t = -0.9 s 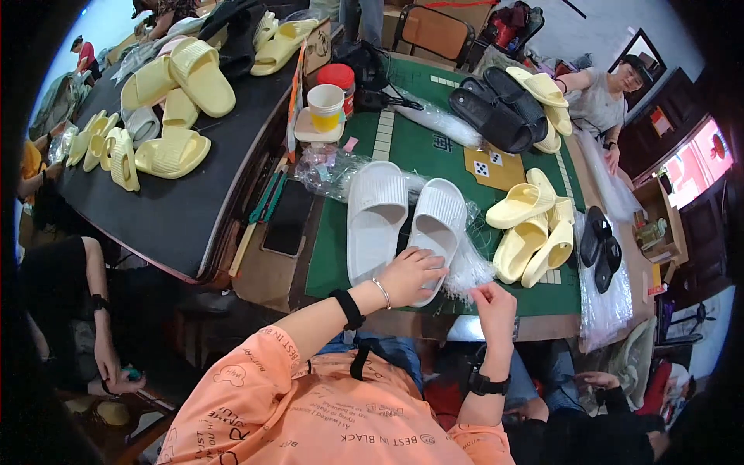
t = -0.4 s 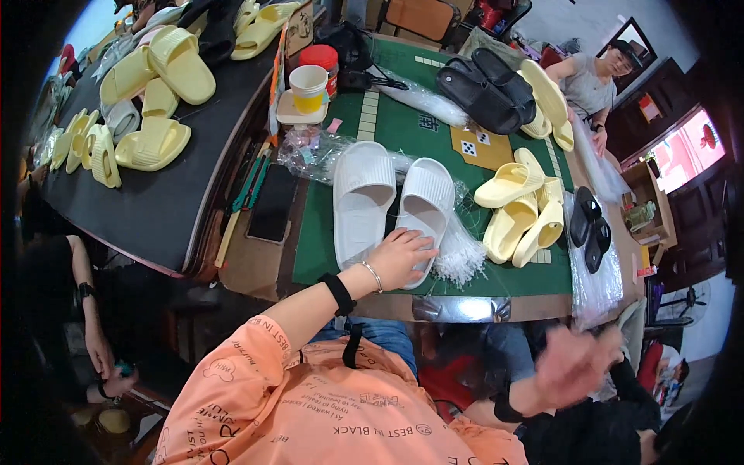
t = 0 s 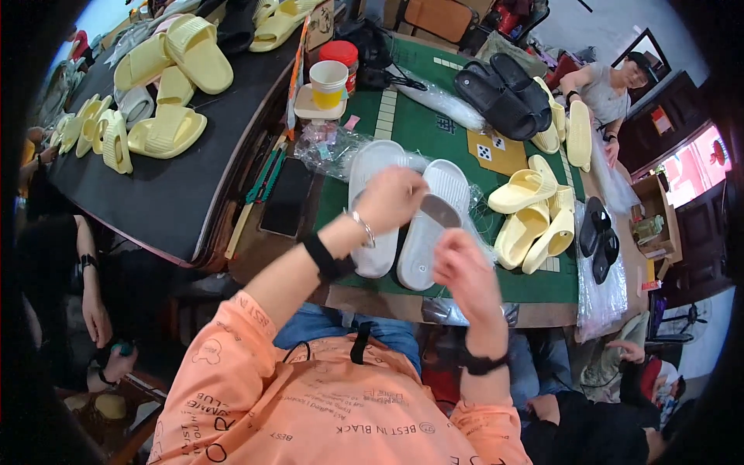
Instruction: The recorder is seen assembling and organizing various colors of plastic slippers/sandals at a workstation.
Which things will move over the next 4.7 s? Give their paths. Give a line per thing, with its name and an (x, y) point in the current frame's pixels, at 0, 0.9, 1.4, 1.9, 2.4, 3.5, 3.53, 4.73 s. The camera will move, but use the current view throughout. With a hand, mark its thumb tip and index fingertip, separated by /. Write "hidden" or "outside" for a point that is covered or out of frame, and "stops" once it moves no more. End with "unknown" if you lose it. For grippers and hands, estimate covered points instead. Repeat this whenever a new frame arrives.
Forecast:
white slipper: (375, 213) (380, 211) (388, 222) stops
thin clear plastic tie: (435, 212) (383, 190) (419, 211) (402, 227) (435, 192) (426, 160) (425, 159) (419, 163)
left hand: (419, 195)/(420, 190) (394, 156)/(390, 157) (429, 152)/(425, 148) (437, 168)/(434, 166) (437, 168)/(434, 165) (426, 152)/(425, 155) (424, 152)/(424, 155) (417, 160)/(422, 162)
right hand: (453, 255)/(451, 251) (395, 244)/(381, 222) (439, 247)/(433, 241) (409, 245)/(401, 245) (439, 215)/(433, 220) (431, 163)/(433, 155) (426, 164)/(428, 155) (424, 166)/(421, 170)

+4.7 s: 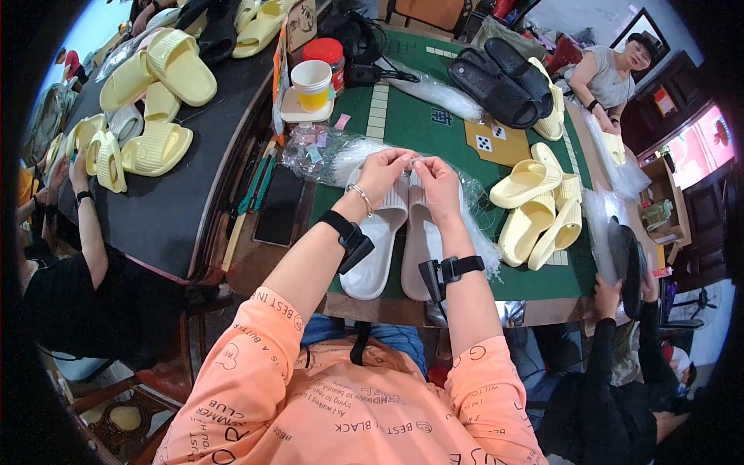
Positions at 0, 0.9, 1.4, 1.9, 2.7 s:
white slipper: (423, 230) (423, 230) (423, 230) (423, 230) (450, 225)
right hand: (417, 164)/(415, 167) (417, 166)/(414, 168) (416, 165)/(415, 168) (416, 168)/(414, 170) (388, 234)/(399, 214)

